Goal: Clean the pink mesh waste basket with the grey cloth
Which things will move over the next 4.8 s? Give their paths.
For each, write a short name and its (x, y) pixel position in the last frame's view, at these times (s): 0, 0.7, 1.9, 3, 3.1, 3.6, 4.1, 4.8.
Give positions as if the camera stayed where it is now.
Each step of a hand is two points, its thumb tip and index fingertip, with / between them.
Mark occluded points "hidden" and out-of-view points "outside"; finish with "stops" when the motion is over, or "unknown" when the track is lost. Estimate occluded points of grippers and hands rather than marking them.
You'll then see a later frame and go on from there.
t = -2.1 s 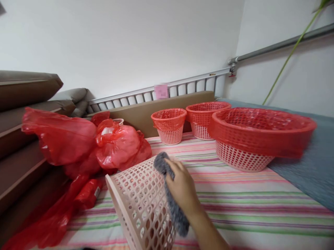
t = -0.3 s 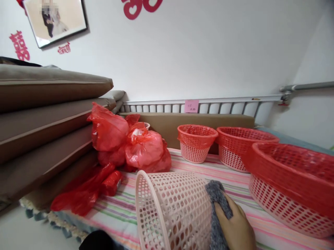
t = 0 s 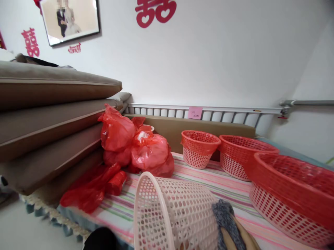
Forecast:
grey cloth: (224, 229) outside outside outside outside outside outside outside

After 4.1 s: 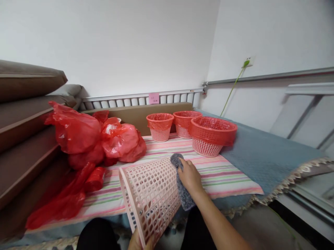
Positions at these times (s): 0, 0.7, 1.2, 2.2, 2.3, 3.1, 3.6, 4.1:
pink mesh waste basket: (151, 197) (151, 200) (153, 198) (148, 202) (148, 202) (144, 202) (152, 200) (150, 197)
grey cloth: (182, 184) (182, 188) (148, 197) (178, 180) (179, 181) (174, 192) (136, 205) (141, 200)
left hand: (156, 230)/(155, 208) (144, 212)/(135, 195) (145, 213)/(140, 194) (144, 204)/(139, 186) (145, 206)/(139, 186) (142, 218)/(139, 193) (140, 215)/(135, 197) (140, 218)/(141, 204)
right hand: (182, 166)/(180, 157) (181, 169)/(179, 160) (143, 176)/(139, 165) (176, 163)/(175, 156) (176, 164)/(176, 157) (171, 172)/(170, 162) (133, 183)/(129, 172) (139, 182)/(134, 171)

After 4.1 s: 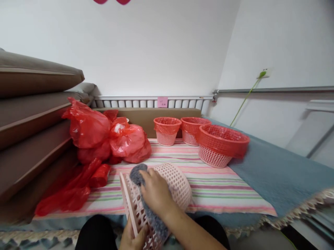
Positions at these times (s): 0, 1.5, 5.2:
grey cloth: (148, 202) (188, 192) (186, 190)
left hand: (147, 220)/(146, 205) (151, 215)/(144, 194) (168, 230)/(161, 207)
right hand: (147, 184)/(142, 171) (187, 173)/(184, 163) (184, 175)/(180, 163)

